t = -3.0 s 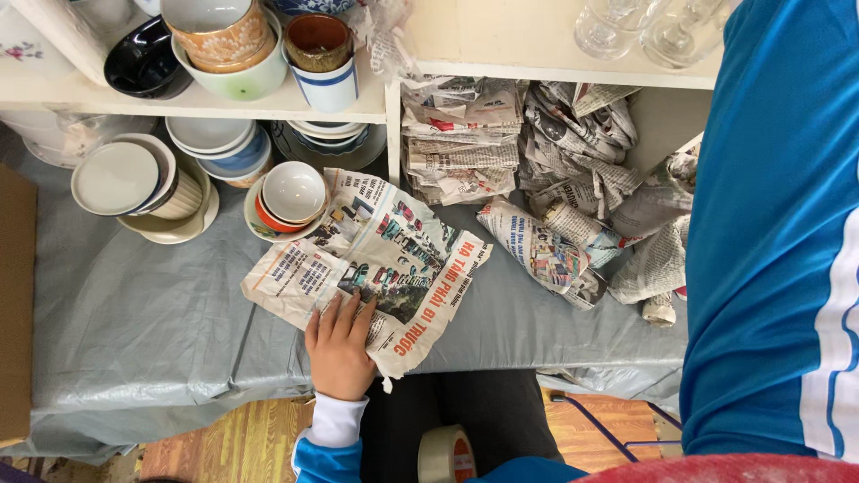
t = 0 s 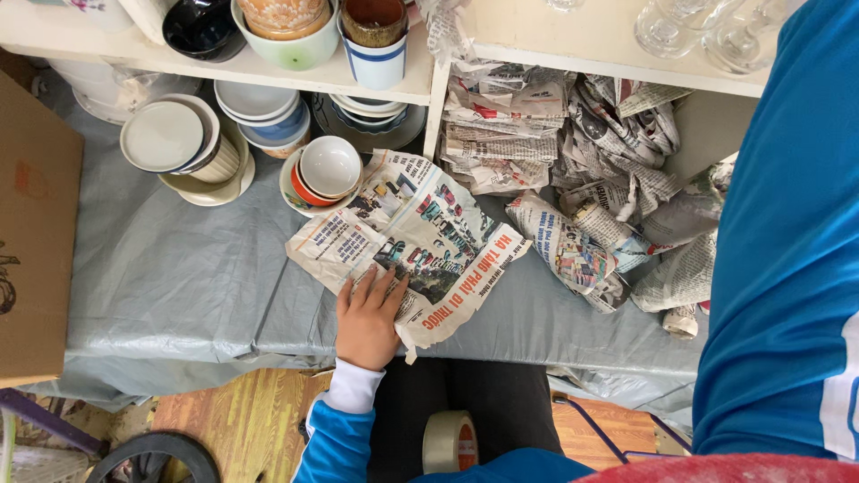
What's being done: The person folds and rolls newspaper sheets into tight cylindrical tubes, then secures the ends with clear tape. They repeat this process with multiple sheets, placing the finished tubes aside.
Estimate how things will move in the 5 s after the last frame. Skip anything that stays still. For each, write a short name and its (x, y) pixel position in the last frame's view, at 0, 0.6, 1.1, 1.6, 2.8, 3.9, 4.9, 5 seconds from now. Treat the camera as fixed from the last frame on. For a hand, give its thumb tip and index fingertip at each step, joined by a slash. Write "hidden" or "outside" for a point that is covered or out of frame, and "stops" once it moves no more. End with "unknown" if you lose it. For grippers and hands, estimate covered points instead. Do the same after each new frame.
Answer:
newspaper sheet with red headline: (407, 246) (407, 240) (436, 259) (446, 282) (450, 287) (447, 277) (463, 297) (465, 299)
left hand: (406, 310)/(405, 276) (396, 303)/(402, 272) (408, 320)/(422, 303) (397, 327)/(408, 301) (451, 349)/(458, 325) (417, 305)/(412, 290) (463, 349)/(460, 306) (465, 354)/(458, 308)

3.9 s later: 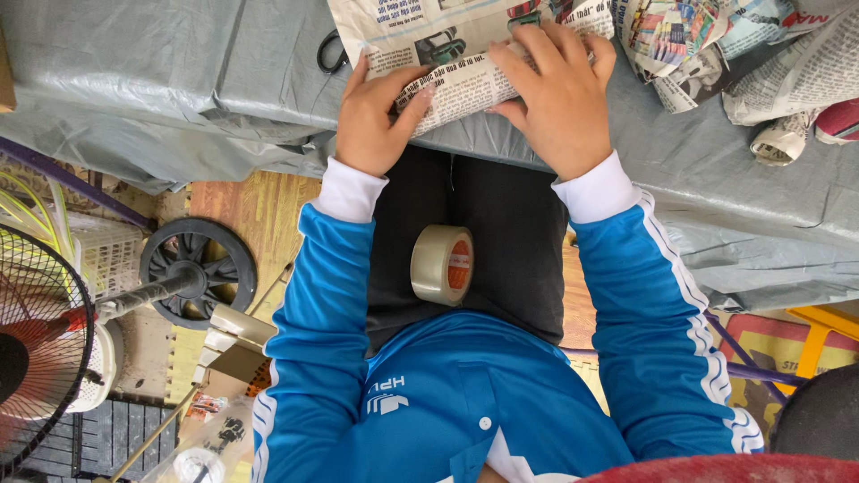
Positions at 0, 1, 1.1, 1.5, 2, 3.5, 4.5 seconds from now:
newspaper sheet with red headline: (470, 56) (486, 88) (489, 91) (492, 83) (500, 86) (495, 95) (535, 220)
left hand: (426, 91)/(423, 72) (478, 158)/(480, 97) (478, 162)/(478, 98) (474, 175)/(482, 96) (486, 145)/(476, 90) (475, 147)/(477, 70) (492, 179)/(494, 157)
right hand: (498, 110)/(497, 57) (522, 148)/(525, 86) (525, 151)/(529, 89) (523, 140)/(527, 82) (521, 151)/(526, 73) (510, 125)/(511, 58) (552, 185)/(527, 197)

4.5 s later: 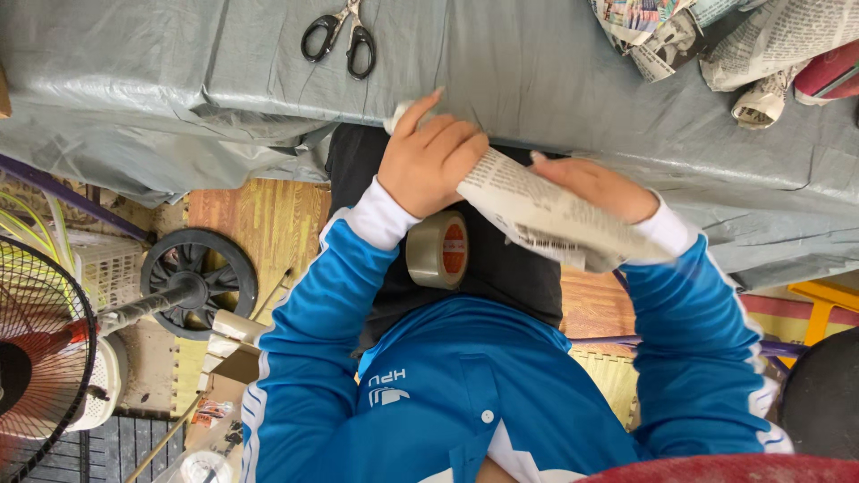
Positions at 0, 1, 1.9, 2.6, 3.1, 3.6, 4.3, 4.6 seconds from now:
newspaper sheet with red headline: (526, 201) (486, 213) (471, 208) (458, 199) (455, 207) (455, 210) (483, 227) (493, 223)
left hand: (481, 163)/(482, 140) (492, 218)/(474, 185) (464, 203)/(456, 168) (452, 194)/(461, 162) (462, 208)/(474, 179) (467, 215)/(472, 180) (473, 271)/(488, 225) (494, 268)/(501, 213)
right hand: (541, 165)/(517, 180) (547, 210)/(560, 207) (631, 194)/(608, 181) (533, 212)/(541, 185) (514, 211)/(513, 175) (526, 227)/(502, 181) (488, 256)/(485, 182) (502, 214)/(507, 181)

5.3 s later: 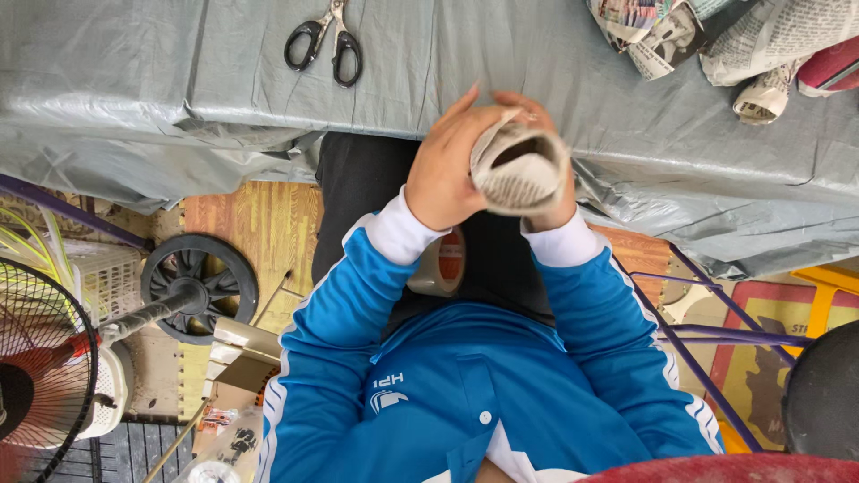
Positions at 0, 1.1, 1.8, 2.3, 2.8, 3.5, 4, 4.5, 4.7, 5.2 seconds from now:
newspaper sheet with red headline: (517, 164) (519, 67) hidden hidden hidden hidden hidden hidden hidden hidden
roll of clear tape: (440, 264) (440, 264) (439, 252) (463, 236) (461, 236) (474, 242) (454, 223) (461, 246) (466, 253) (476, 257)
left hand: (522, 175)/(520, 111) (443, 214)/(420, 190) (450, 250)/(391, 207) (459, 274)/(436, 208) (449, 268)/(430, 204) (471, 299)/(441, 215) (453, 249)/(458, 235) (458, 263)/(466, 242) (452, 279)/(461, 249) (432, 263)/(467, 243)
right hand: (510, 129)/(510, 96) (523, 110)/(543, 29) (469, 286)/(468, 268) (483, 241)/(468, 232) (471, 258)/(462, 234) (497, 226)/(482, 219) (466, 256)/(467, 224) (480, 273)/(476, 246) (493, 281)/(486, 257) (478, 315)/(473, 282)

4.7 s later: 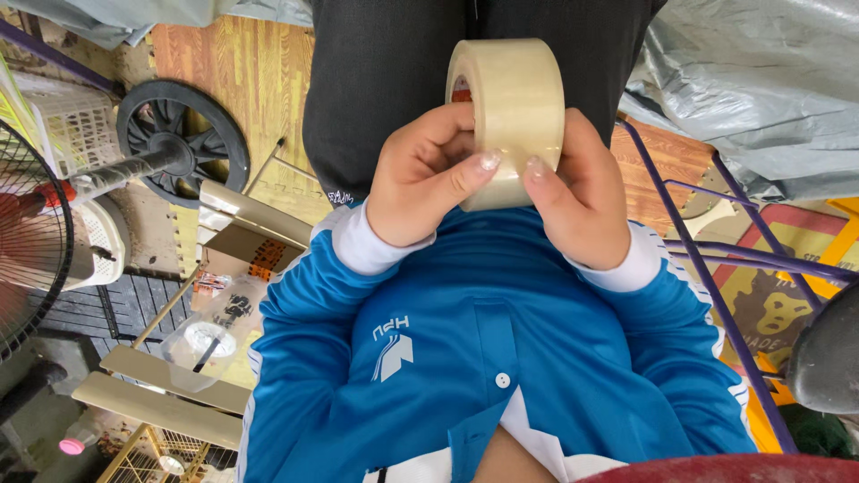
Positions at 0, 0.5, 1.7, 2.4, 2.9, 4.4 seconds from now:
roll of clear tape: (506, 123) (524, 129) (525, 141) (515, 152) (513, 155) (516, 162)
left hand: (479, 160)/(495, 120) (458, 132)/(508, 110) (541, 250)/(554, 141) (550, 262)/(555, 161) (545, 262)/(540, 168) (536, 262)/(524, 184)
right hand: (527, 169)/(522, 137) (501, 209)/(501, 167) (581, 233)/(556, 170) (579, 235)/(563, 179) (573, 229)/(558, 179) (584, 208)/(542, 174)

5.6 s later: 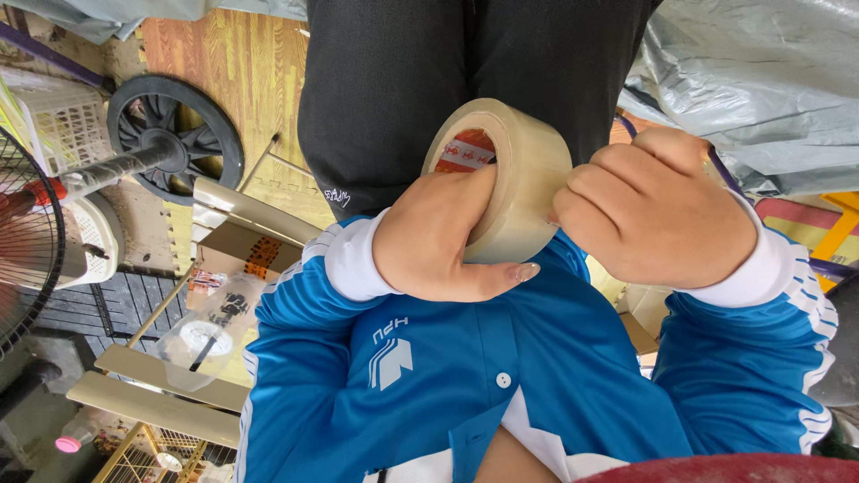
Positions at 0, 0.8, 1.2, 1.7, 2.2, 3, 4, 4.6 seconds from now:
roll of clear tape: (497, 181) (520, 168) (505, 162) (503, 163) (507, 168) (501, 169) (497, 176) (501, 180)
left hand: (522, 273)/(514, 200) (547, 267)/(542, 189) (545, 255)/(533, 191) (547, 247)/(533, 190) (549, 256)/(539, 197) (550, 245)/(540, 195) (518, 264)/(519, 192) (514, 258)/(522, 199)
right hand: (566, 207)/(568, 195) (593, 240)/(619, 111) (557, 238)/(578, 127) (556, 232)/(577, 126) (571, 246)/(580, 143) (561, 230)/(575, 137) (555, 213)/(569, 207) (575, 201)/(579, 206)

